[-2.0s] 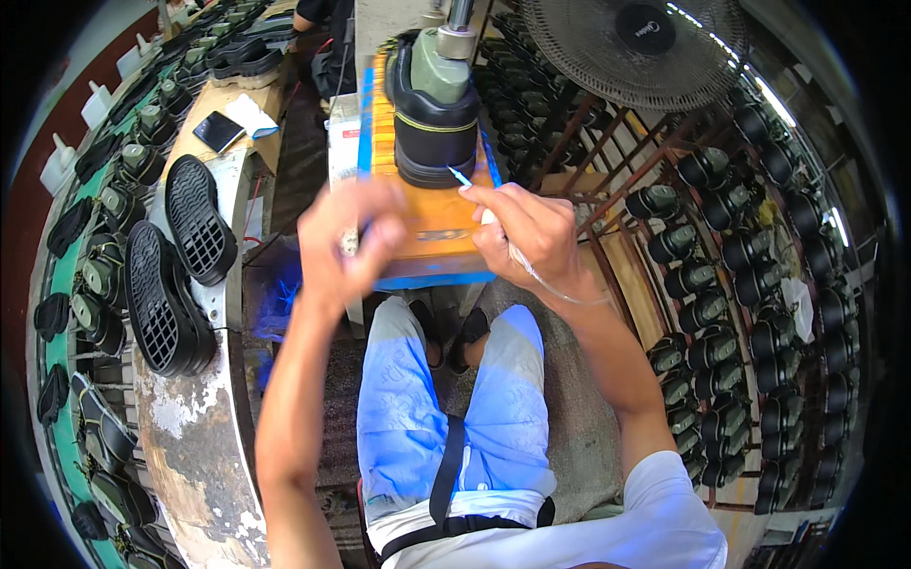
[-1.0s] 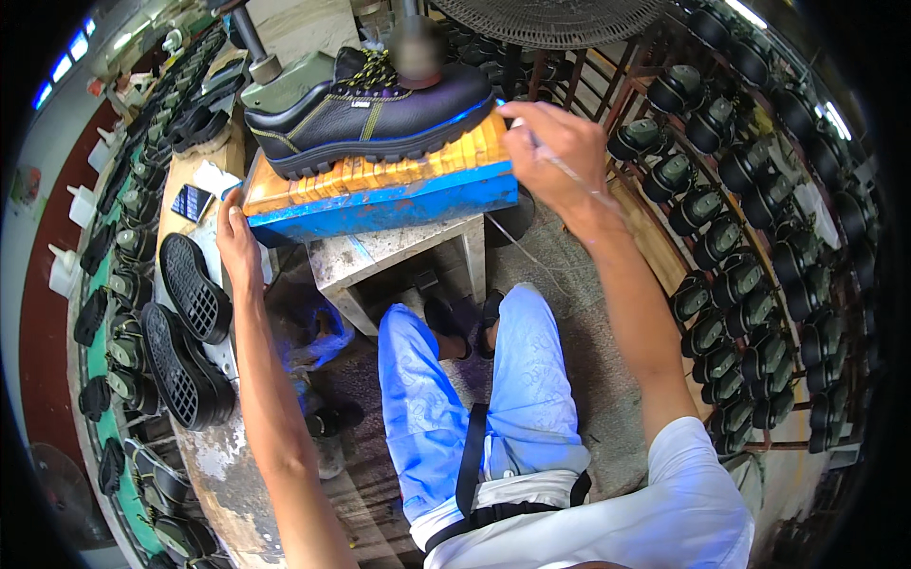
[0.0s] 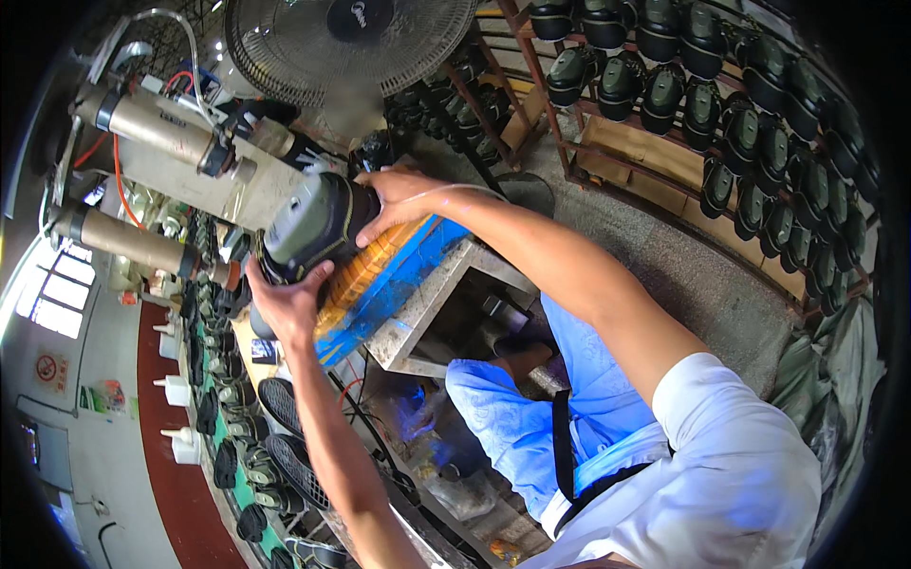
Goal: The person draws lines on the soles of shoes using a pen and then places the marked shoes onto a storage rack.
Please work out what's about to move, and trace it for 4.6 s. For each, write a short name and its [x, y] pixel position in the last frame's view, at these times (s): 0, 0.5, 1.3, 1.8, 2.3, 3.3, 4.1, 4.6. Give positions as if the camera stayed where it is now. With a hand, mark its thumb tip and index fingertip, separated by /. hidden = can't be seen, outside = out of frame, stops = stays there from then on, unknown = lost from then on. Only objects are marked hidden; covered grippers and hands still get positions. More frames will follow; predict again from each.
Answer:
blue-tipped marking pen on a cord: [515, 175] [688, 128] hidden hidden hidden [375, 164] hidden hidden
black rubber template sole: [342, 263] [465, 282] hidden hidden hidden [330, 254] [327, 279] [326, 275]
black shoe upper on green last: [306, 235] [559, 116] [875, 260] hidden hidden hidden hidden hidden
black shoe upper on green last: hidden [841, 284] [841, 284] [836, 282] [768, 365] [298, 264] [330, 236] [328, 229]
left hand: [328, 259]/[266, 249] [605, 164]/[599, 114] [449, 184]/[439, 180] unknown
right hand: [368, 246]/[361, 191] [598, 233]/[651, 136] unknown

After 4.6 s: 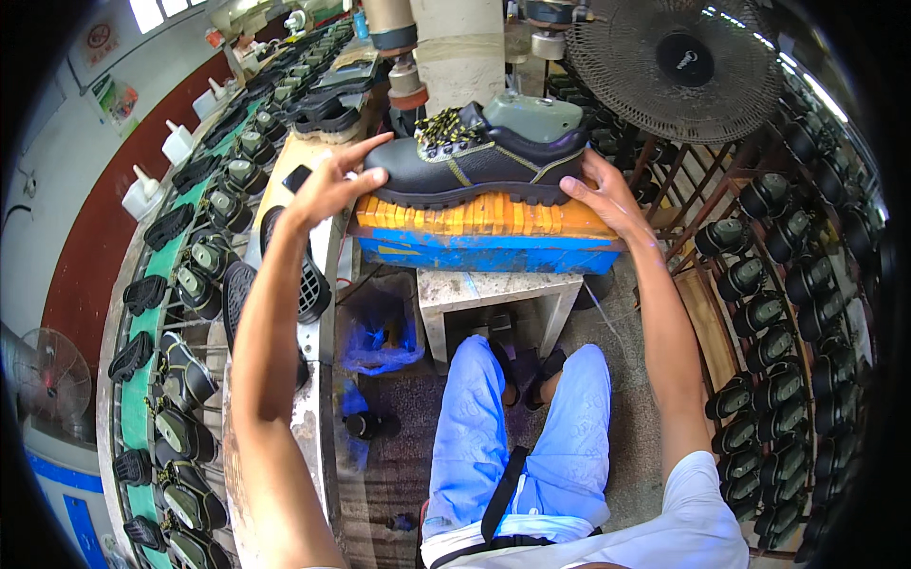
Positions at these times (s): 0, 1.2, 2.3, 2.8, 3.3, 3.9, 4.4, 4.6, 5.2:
blue-tipped marking pen on a cord: hidden [611, 315] [494, 258] [565, 217] [530, 272] [516, 220] [610, 231] [663, 236] hidden
orange and blue turntable block: [484, 230] [513, 271] [483, 244] [478, 226] [490, 259] [498, 227] [494, 231] [492, 223] [438, 235]
black rubber template sole: [477, 195] [504, 260] [466, 229] [478, 199] [491, 241] [512, 202] [512, 201] [505, 197] [497, 202]
black shoe upper on green last: [477, 154] [509, 195] [463, 186] [476, 156] [490, 182] [506, 159] [509, 156] [504, 154] [482, 159]
left hand: [391, 176]/[393, 135] [562, 342]/[568, 313] [404, 286]/[385, 265] [412, 243]/[361, 209] [443, 303]/[444, 295] [367, 231]/[369, 217] [358, 206]/[366, 197] [356, 211]/[360, 193] [433, 203]/[404, 152]
right hand: [561, 184]/[562, 146] [621, 319]/[595, 297] [490, 259]/[476, 245] [565, 228]/[554, 208] [536, 276]/[521, 257] [518, 229]/[507, 209] [610, 227]/[600, 212] [661, 230]/[645, 212] [491, 233]/[535, 199]

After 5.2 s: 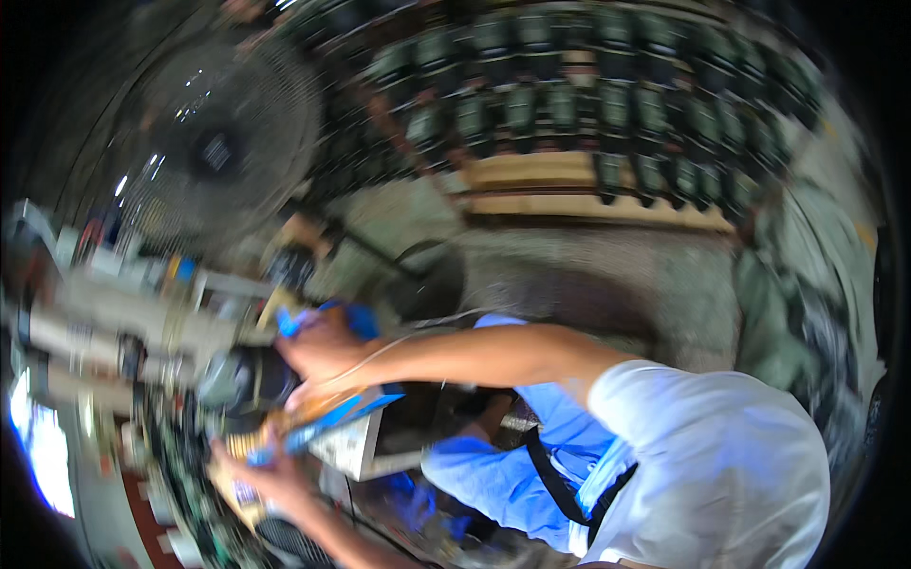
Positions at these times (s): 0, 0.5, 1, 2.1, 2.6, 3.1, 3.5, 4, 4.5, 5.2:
orange and blue turntable block: [313, 413] [301, 360] stops
black rubber template sole: [282, 381] [262, 359] [261, 372] [261, 372] [261, 372] [261, 372] [272, 339] [292, 371] stops
black shoe upper on green last: [242, 381] [219, 359] [519, 213] [760, 211] [760, 211] hidden hidden hidden hidden hidden
black shoe upper on green last: [709, 185] [709, 185] [709, 185] [713, 194] [719, 242] [464, 325] [236, 429] [248, 352] [252, 360] [251, 366]
left hand: [268, 426]/[221, 428] [236, 383]/[181, 401] [450, 237]/[431, 179] [329, 293]/[304, 284] [335, 292]/[324, 289] [437, 379]/[385, 308] [270, 490]/[205, 495] [260, 425]/[210, 406] [263, 429]/[214, 408] [246, 447]/[215, 418]
right hand: [305, 399]/[297, 342] [284, 371]/[257, 320] [567, 296]/[562, 249] [712, 199]/[730, 192] [720, 255]/[731, 269] [562, 330]/[541, 281] [272, 327]/[256, 279] [299, 338]/[276, 302] [301, 344]/[269, 308] [301, 332]/[278, 299]

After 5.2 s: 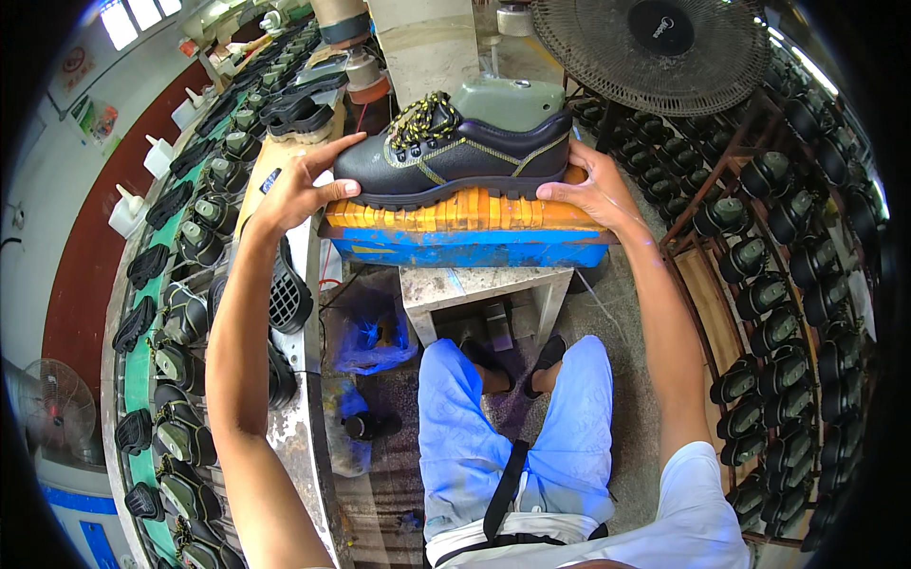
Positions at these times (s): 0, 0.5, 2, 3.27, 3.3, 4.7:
blue-tipped marking pen on a cord: hidden hidden [617, 262] [520, 291] [500, 276] [475, 248]
orange and blue turntable block: [467, 228] [467, 228] [489, 264] [451, 273] [452, 259] [460, 238]
black rubber template sole: [455, 192] [452, 190] [488, 261] [443, 263] [439, 251] [472, 200]
black shoe upper on green last: [455, 149] [451, 145] [494, 201] [445, 202] [444, 195] [457, 155]
left hand: [362, 191]/[364, 137] [357, 179]/[355, 137] [513, 331]/[512, 293] [421, 328]/[426, 321] [405, 321]/[407, 310] [356, 271]/[356, 253]
right hand: [537, 191]/[542, 147] [544, 169]/[538, 139] [630, 269]/[611, 255] [520, 283]/[488, 269] [506, 277]/[477, 262] [477, 250]/[463, 233]

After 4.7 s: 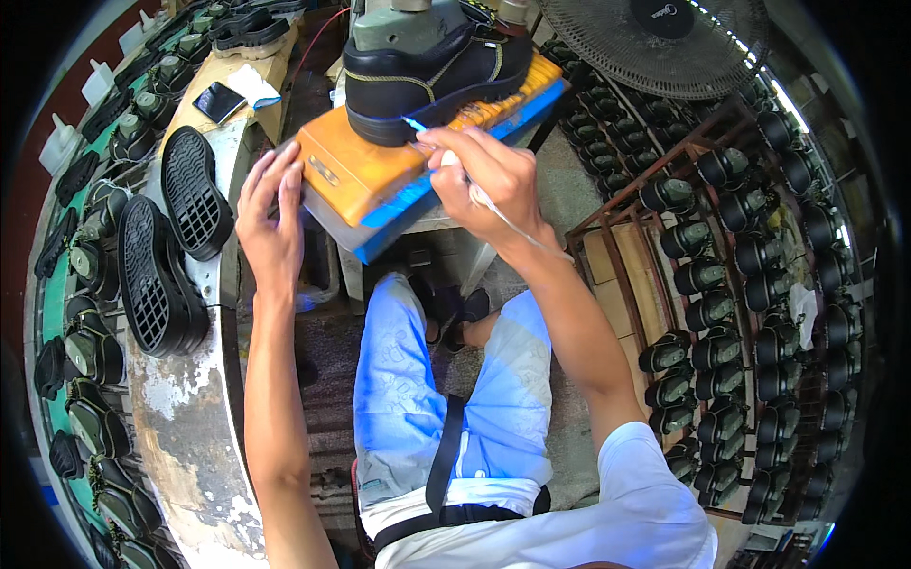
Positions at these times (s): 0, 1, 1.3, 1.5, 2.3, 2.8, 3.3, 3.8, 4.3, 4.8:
blue-tipped marking pen on a cord: [444, 154] [633, 161] [535, 153] [502, 107] [610, 142] hidden hidden hidden hidden [637, 312]
orange and blue turntable block: [406, 164] [412, 149] [401, 133] [379, 178] [415, 148] stops
black rubber template sole: [434, 117] [430, 115] [428, 99] [429, 126] [423, 93] [419, 74] stops
black shoe upper on green last: [434, 64] [437, 72] [427, 57] [437, 69] [555, 56] [618, 432] [672, 450] [676, 442] stops
black shoe upper on green last: hidden hidden [676, 393] [676, 393] [676, 393] [676, 393] [676, 393] [678, 392] [626, 420] [640, 334]
left hand: [294, 175]/[297, 155] [263, 113]/[270, 98] [302, 192]/[299, 168] [388, 217]/[377, 181] [610, 107]/[652, 20] [619, 184]/[647, 168] [548, 149]/[549, 140] [554, 150]/[548, 141] [563, 149]/[562, 140] [531, 236]/[586, 208]
right hand: [446, 157]/[434, 135] [626, 154]/[615, 129] [522, 162]/[514, 129] [435, 151]/[475, 107] [646, 158]/[598, 96] [565, 467]/[568, 452] [654, 463]/[639, 454] [658, 399]/[644, 390] [580, 449]/[568, 444] [618, 371]/[602, 319]

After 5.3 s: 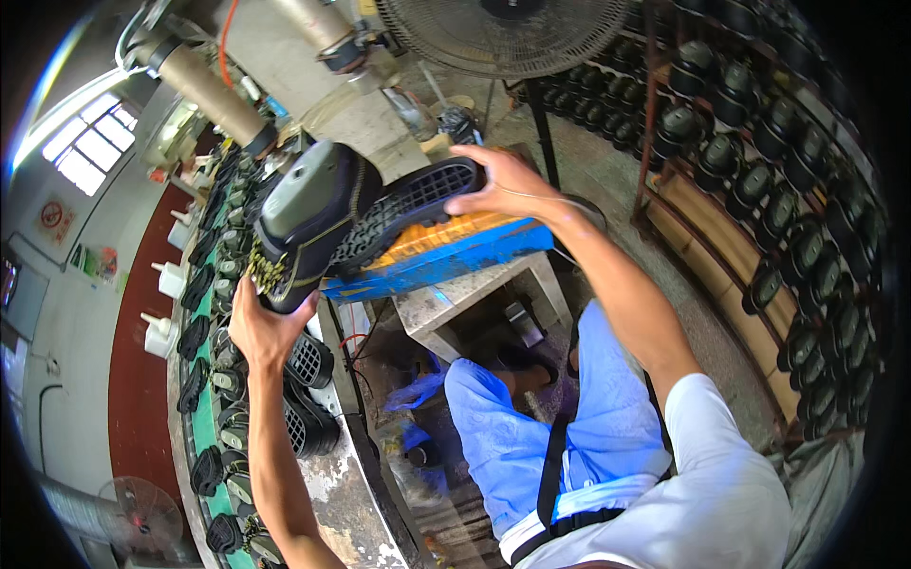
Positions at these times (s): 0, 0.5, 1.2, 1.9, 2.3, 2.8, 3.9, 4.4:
blue-tipped marking pen on a cord: hidden hidden hidden hidden hidden hidden [524, 258] [424, 287]
orange and blue turntable block: [434, 249] [434, 249] [434, 249] [434, 249] [434, 249] [439, 245] [473, 253] [432, 279]
black rubber template sole: [403, 211] [409, 225] [405, 227] [397, 230] [400, 227] [407, 230] [429, 249] [407, 268]
black shoe upper on green last: [310, 220] [389, 185] [374, 198] [375, 196] [381, 193] [385, 202] [392, 239] [377, 246]
left hand: [311, 292]/[261, 273] [363, 245]/[324, 202] [321, 256]/[310, 216] [320, 257]/[305, 220] [322, 256]/[308, 220] [332, 267]/[310, 240] [564, 294]/[557, 259] [358, 349]/[350, 330]
right hand: [452, 212]/[455, 154] [463, 205]/[454, 159] [468, 200]/[455, 157] [457, 187]/[448, 145] [460, 184]/[456, 156] [506, 149]/[499, 118] [530, 257]/[504, 250] [416, 289]/[402, 285]

